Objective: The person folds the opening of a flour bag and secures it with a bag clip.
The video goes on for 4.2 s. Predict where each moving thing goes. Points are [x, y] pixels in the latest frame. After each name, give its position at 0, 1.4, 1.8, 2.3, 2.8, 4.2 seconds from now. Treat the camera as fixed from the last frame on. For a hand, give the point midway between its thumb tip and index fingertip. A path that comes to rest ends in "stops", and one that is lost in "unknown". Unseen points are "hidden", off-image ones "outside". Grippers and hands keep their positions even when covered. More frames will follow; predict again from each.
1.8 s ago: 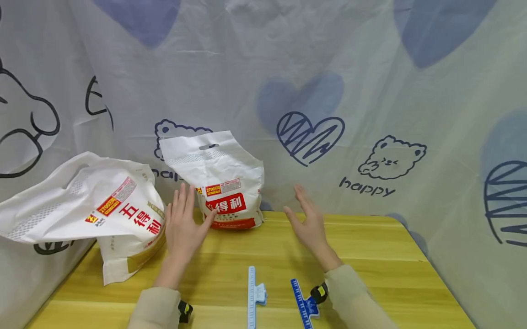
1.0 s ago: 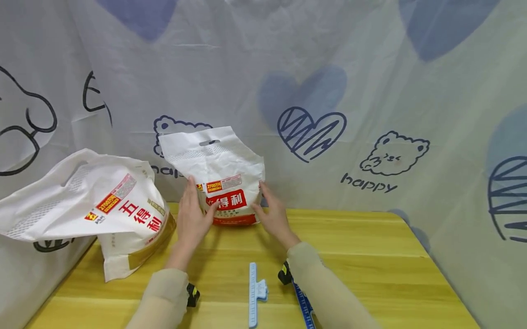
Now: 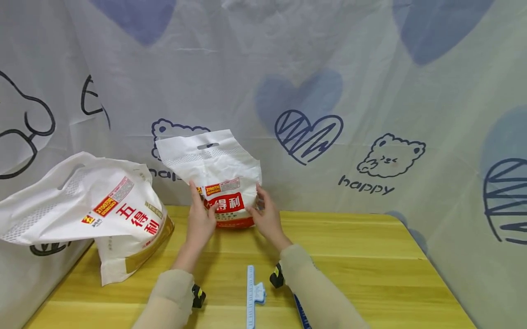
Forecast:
white flour bag with red band: [221, 185] [253, 188] [269, 190] [288, 192] [303, 193] [321, 193]
left hand: [205, 190] [236, 195] [252, 197] [270, 199] [284, 200] [298, 199]
right hand: [250, 194] [280, 198] [296, 200] [314, 203] [329, 205] [347, 206]

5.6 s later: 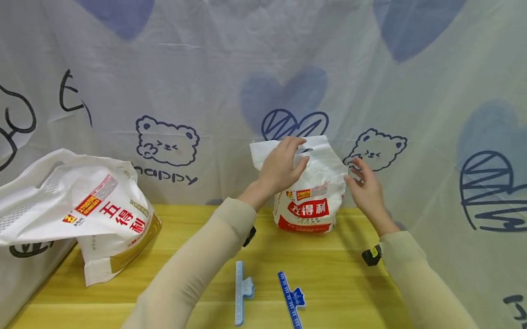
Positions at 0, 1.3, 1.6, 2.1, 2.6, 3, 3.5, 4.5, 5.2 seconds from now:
left hand: [303, 150] [310, 150] [310, 153] [306, 161] [307, 169] [310, 167] [307, 162] stops
right hand: [344, 166] [337, 171] [337, 177] stops

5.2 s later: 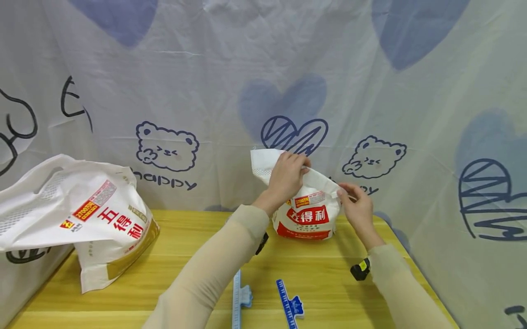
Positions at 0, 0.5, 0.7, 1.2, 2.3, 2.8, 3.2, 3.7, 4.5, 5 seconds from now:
dark blue bag clip: [289, 306] [289, 306] [289, 306] [289, 306] [289, 306] [289, 306] [289, 306] [289, 305] [292, 294] [295, 290]
right hand: [335, 186] [337, 190] [337, 193] [326, 212] [292, 264] [287, 282] [287, 290] [289, 293] [292, 279] [297, 276]

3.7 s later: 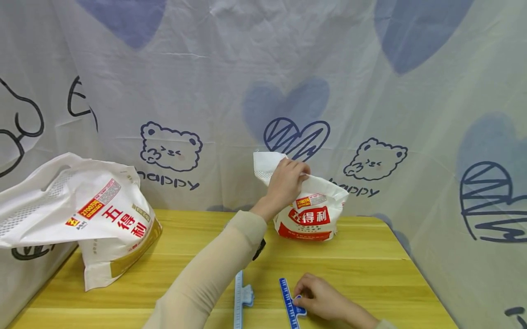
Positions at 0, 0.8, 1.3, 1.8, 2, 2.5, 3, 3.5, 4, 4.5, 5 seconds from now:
dark blue bag clip: [291, 304] [293, 294] [296, 290] [301, 272] [303, 267] [311, 250] [322, 231] [336, 211] [342, 195] [348, 180] [346, 175]
right hand: [290, 293] [293, 279] [298, 276] [304, 264] [307, 260] [315, 245] [326, 228] [339, 209] [346, 194] [351, 180] [350, 175]

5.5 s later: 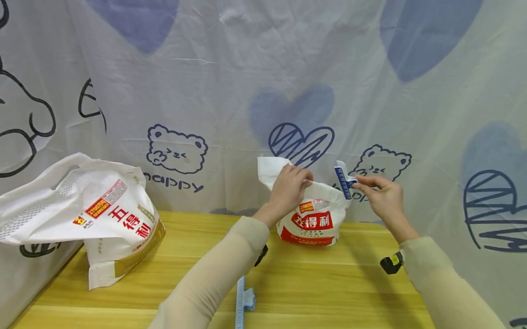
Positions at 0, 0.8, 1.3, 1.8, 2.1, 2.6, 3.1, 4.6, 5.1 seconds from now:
dark blue bag clip: [344, 181] [333, 189] [331, 191] [329, 193] [329, 194] [328, 192] [330, 187] stops
left hand: [306, 180] [306, 179] [305, 179] [305, 178] [305, 179] [304, 180] [295, 180] [178, 207] [136, 222]
right hand: [348, 180] [336, 187] [333, 188] [331, 191] [329, 191] [329, 189] [329, 184] [267, 198] [230, 207]

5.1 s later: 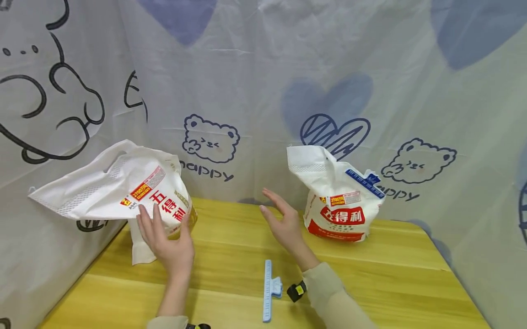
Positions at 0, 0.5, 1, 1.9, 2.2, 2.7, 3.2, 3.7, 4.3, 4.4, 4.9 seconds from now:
white flour bag with gold band: [142, 196] [142, 196] [142, 196] [142, 195] [143, 195] [158, 192] [182, 188] [209, 185] [237, 187] [239, 187] [242, 186]
left hand: [174, 207] [155, 208] [156, 208] [161, 209] [163, 211] [171, 210] [188, 208] [210, 205] [231, 206] stops
right hand: [260, 198] [239, 198] [209, 197] [187, 198] [187, 200] [196, 203] [212, 204] [233, 208] [252, 215] stops

